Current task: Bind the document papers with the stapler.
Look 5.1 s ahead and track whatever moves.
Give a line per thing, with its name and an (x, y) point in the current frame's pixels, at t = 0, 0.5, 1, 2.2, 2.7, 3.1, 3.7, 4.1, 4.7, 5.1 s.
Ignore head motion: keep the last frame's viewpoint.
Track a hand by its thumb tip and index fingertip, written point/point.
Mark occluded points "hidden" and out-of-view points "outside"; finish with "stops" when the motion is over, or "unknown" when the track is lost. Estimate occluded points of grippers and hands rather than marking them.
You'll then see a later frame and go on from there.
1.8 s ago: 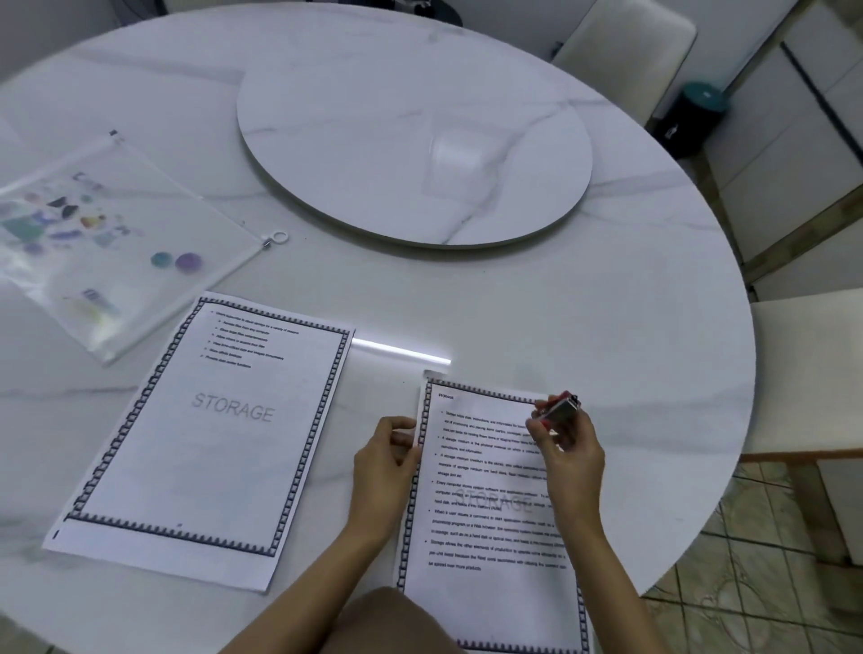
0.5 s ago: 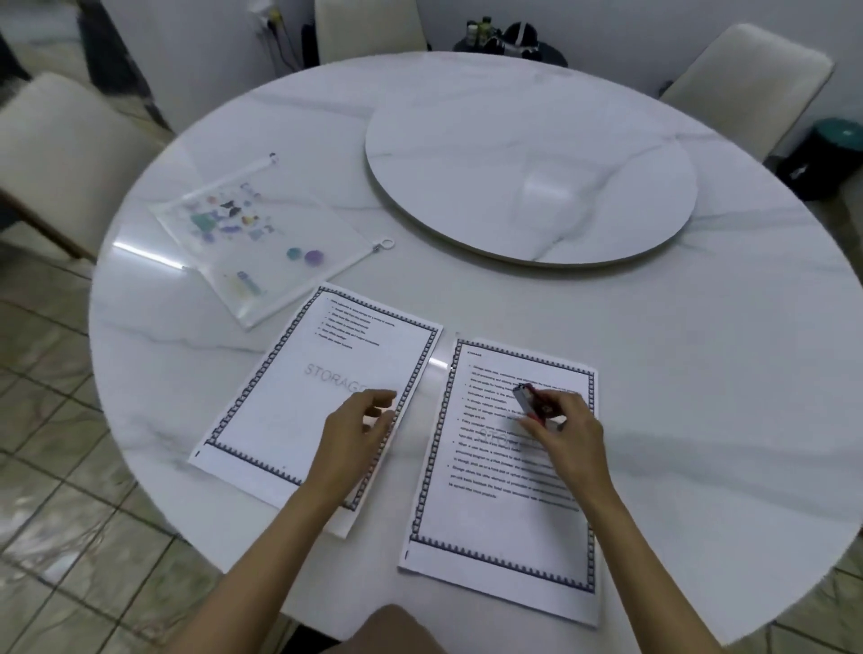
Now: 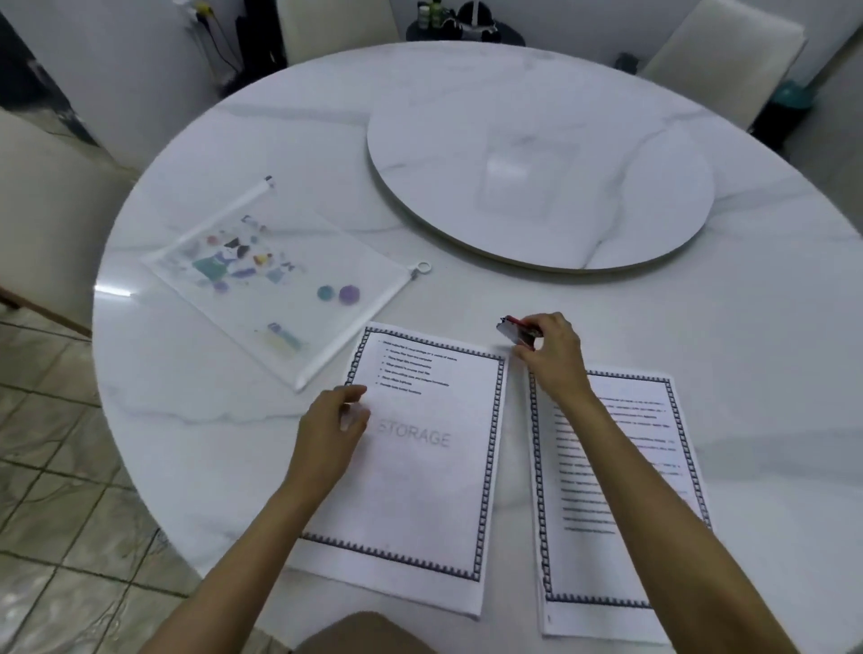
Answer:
small red stapler: (518, 332) (498, 327) (501, 330) (501, 330) (501, 330) (501, 330) hidden hidden hidden hidden
stapled document with dense text: (614, 492) (614, 492) (608, 490) (649, 464) (430, 462) (429, 462) (463, 380) (477, 392) (473, 380) (481, 364)
stapled document with short bullet list: (409, 458) (412, 459) (415, 458) (415, 458) (415, 458) (376, 585) (377, 270) hidden hidden hidden
left hand: (363, 406)/(363, 384) (341, 385)/(334, 365) (333, 397)/(329, 378) (344, 401)/(348, 390) (345, 407)/(343, 388) (362, 408)/(350, 396) (377, 338)/(384, 324) (400, 363)/(399, 340) (391, 359)/(394, 340) (392, 333)/(397, 317)
right hand: (513, 348)/(522, 324) (507, 342)/(523, 320) (655, 505)/(696, 496) (728, 491)/(720, 473) (505, 472)/(499, 458) (495, 464)/(513, 447) (548, 398)/(544, 387) (550, 416)/(573, 385) (522, 389)/(567, 338) (561, 359)/(562, 349)

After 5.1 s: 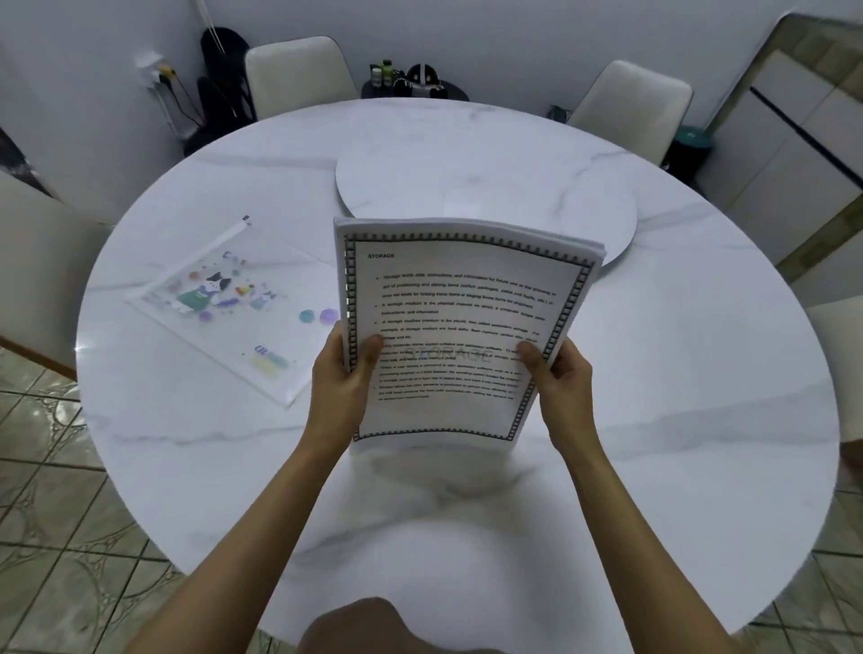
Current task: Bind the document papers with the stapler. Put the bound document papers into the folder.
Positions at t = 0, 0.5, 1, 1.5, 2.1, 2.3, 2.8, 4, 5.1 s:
stapled document with dense text: (454, 337) (460, 344) (442, 393) (431, 405) (454, 339) (454, 365) (483, 384) (476, 334) (498, 360)
clear zip folder with cartoon print: (249, 310) (249, 310) (249, 310) (249, 310) (249, 310) (249, 310) (249, 310) (192, 356) (219, 363)
left hand: (378, 331)/(381, 317) (387, 373)/(384, 357) (381, 392)/(383, 390) (375, 425)/(376, 401) (371, 415)/(372, 407) (378, 412)/(379, 402) (355, 404)/(360, 394) (138, 485)/(177, 450) (298, 389)/(319, 368)
right hand: (520, 344)/(520, 334) (508, 381)/(507, 368) (498, 397)/(491, 390) (489, 430)/(479, 406) (491, 410)/(489, 391) (498, 411)/(496, 392) (526, 426)/(522, 414) (482, 398)/(494, 380) (504, 422)/(520, 410)

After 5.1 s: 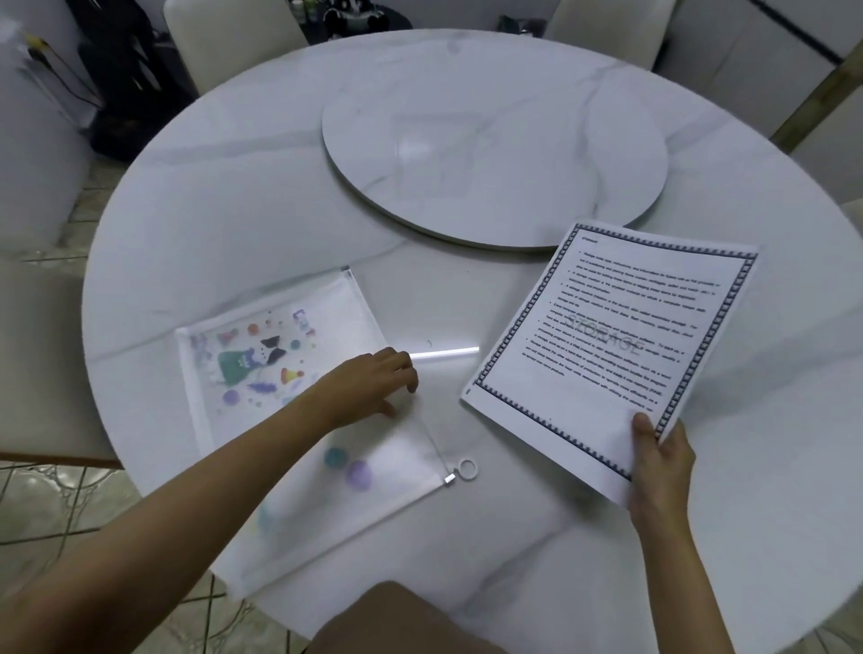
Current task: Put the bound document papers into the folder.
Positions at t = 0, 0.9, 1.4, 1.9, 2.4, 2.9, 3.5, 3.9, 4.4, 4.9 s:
stapled document with dense text: (610, 344) (500, 358) (505, 381) (509, 408) (509, 428) (502, 430) (516, 419) (526, 413) (533, 403) (541, 414)
clear zip folder with cartoon print: (310, 425) (345, 450) (355, 458) (347, 484) (351, 484) (344, 489) (344, 485) (354, 481) (361, 476) (367, 478)
left hand: (386, 421)/(404, 393) (423, 422)/(431, 421) (447, 428)/(454, 424) (438, 421)/(437, 417) (438, 433)/(438, 424) (435, 432)/(437, 428) (439, 431)/(441, 428) (447, 429)/(446, 422) (456, 418)/(448, 415) (454, 423)/(450, 421)
right hand: (641, 413)/(647, 394) (558, 404)/(553, 389) (568, 411)/(557, 402) (582, 438)/(556, 418) (575, 469)/(549, 450) (569, 398)/(555, 390) (581, 385)/(566, 387) (591, 380)/(576, 389) (603, 378)/(596, 392) (612, 380)/(595, 381)

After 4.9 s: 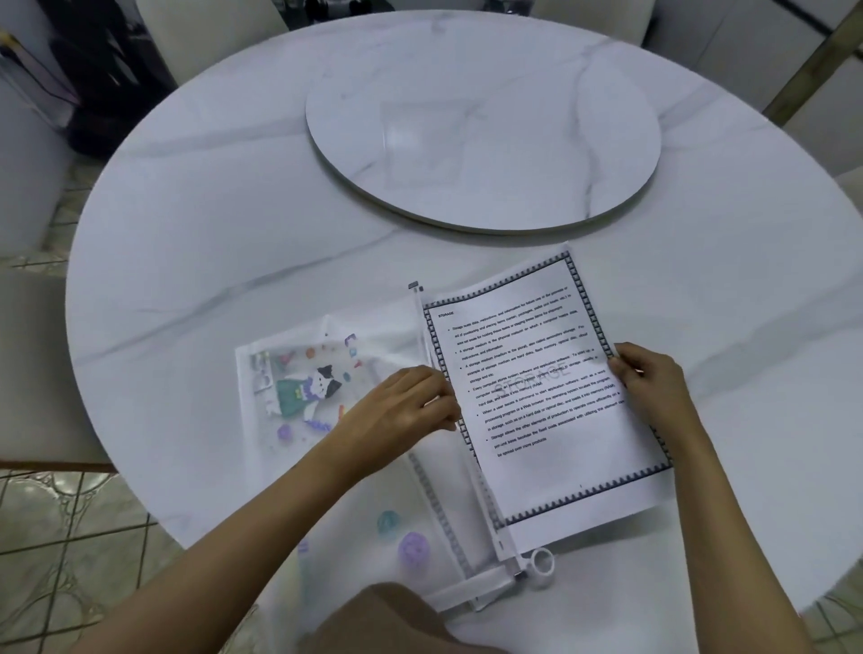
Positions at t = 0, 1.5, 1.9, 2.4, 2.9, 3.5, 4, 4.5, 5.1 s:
stapled document with dense text: (542, 398) (579, 398) (527, 396) (513, 410) (477, 432) (414, 469) (391, 467) stops
stapled document with short bullet list: (452, 526) (452, 526) (452, 526) (452, 526) (452, 526) (452, 526) (498, 423) (506, 429) (572, 445)
clear zip folder with cartoon print: (367, 469) (368, 465) (378, 465) (369, 459) (394, 466) (405, 466) (363, 464) stops
left hand: (454, 410)/(450, 408) (457, 408)/(452, 408) (466, 416)/(466, 411) (465, 415)/(465, 413) (481, 403)/(477, 403) (497, 408)/(491, 410) (454, 409)/(453, 404) (456, 409)/(457, 408) (458, 417)/(460, 414)
right hand: (612, 360)/(595, 363) (634, 342)/(621, 345) (581, 345)/(565, 347) (572, 371)/(557, 369) (539, 384)/(522, 385) (493, 423)/(484, 431) (533, 400)/(572, 381) (539, 400)/(550, 400) (604, 416)/(647, 403)

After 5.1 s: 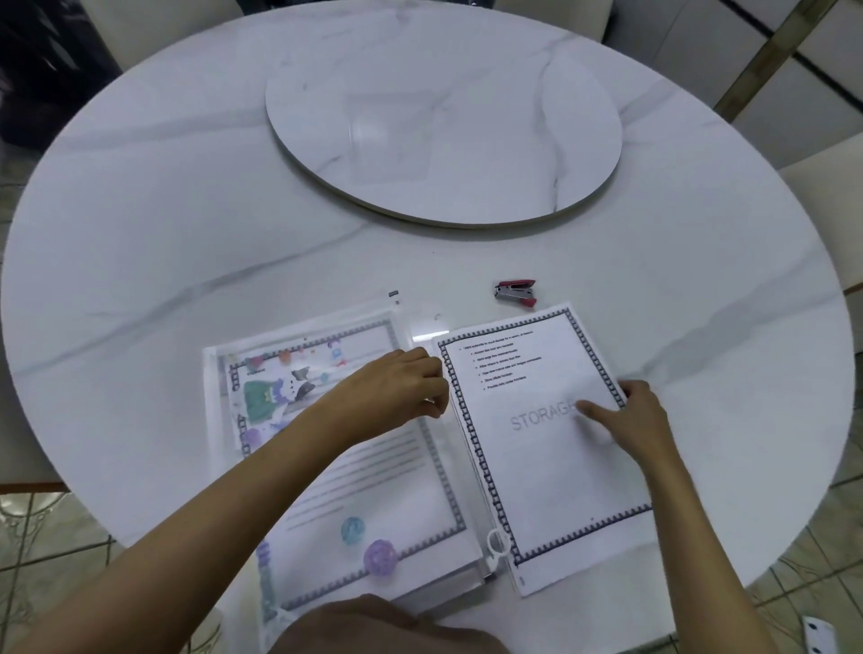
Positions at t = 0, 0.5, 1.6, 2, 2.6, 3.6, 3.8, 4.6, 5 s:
stapled document with short bullet list: (546, 434) (552, 429) (609, 371) (590, 399) (590, 431) (552, 430) (517, 455) (435, 458) (435, 458)
clear zip folder with cartoon print: (340, 465) (340, 471) (404, 479) (422, 480) (437, 486) (464, 465) (478, 463) (442, 462) (433, 468)
left hand: (434, 413)/(436, 409) (431, 421)/(435, 419) (483, 408)/(485, 406) (503, 414)/(503, 412) (522, 425)/(525, 425) (547, 405)/(548, 406) (563, 405)/(562, 408) (533, 437)/(541, 420) (578, 581)/(582, 568)
right hand: (576, 405)/(615, 390) (566, 407)/(631, 404) (686, 374)/(683, 360) (657, 386)/(649, 379) (640, 396)/(625, 388) (608, 385)/(591, 384) (564, 399)/(558, 407) (599, 496)/(584, 490) (594, 543)/(573, 521)

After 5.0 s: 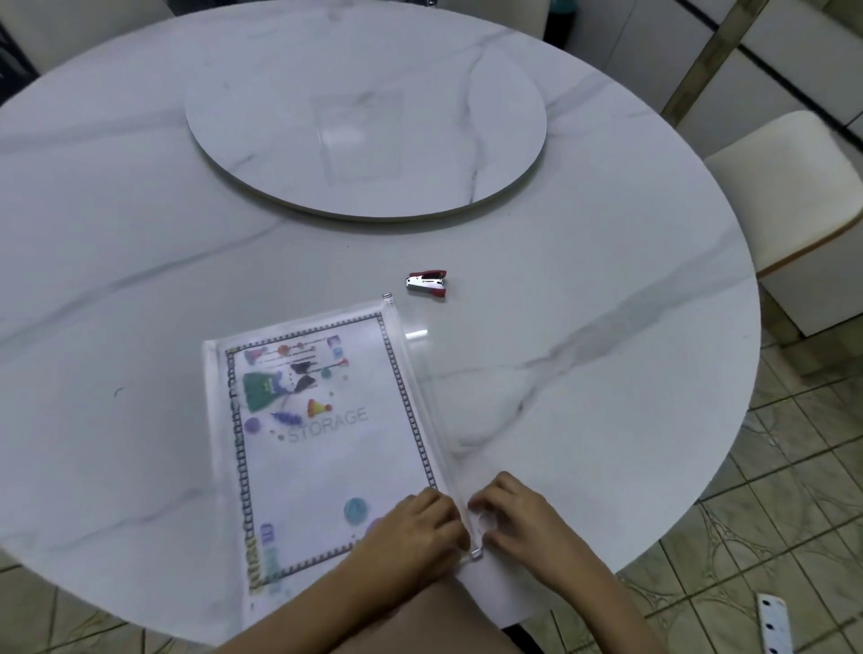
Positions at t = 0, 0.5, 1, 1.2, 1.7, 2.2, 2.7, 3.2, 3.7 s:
stapled document with short bullet list: (334, 452) (334, 452) (294, 431) (271, 425) (275, 441) (305, 461) (338, 439) (363, 433) (356, 427)
clear zip folder with cartoon print: (334, 458) (329, 456) (291, 443) (269, 439) (276, 452) (309, 470) (337, 455) (358, 444) (358, 436)
left hand: (462, 561)/(465, 549) (436, 554)/(446, 557) (395, 530)/(395, 537) (378, 517)/(380, 516) (387, 542)/(385, 542) (416, 571)/(412, 584) (407, 555)/(416, 582) (360, 496)/(367, 449) (313, 459)/(301, 393)
right hand: (484, 524)/(467, 504) (475, 536)/(476, 530) (423, 516)/(423, 537) (401, 499)/(404, 524) (396, 458)/(398, 479) (407, 368)/(405, 383) (433, 298)/(430, 302) (455, 311)/(446, 309) (424, 291)/(427, 265)

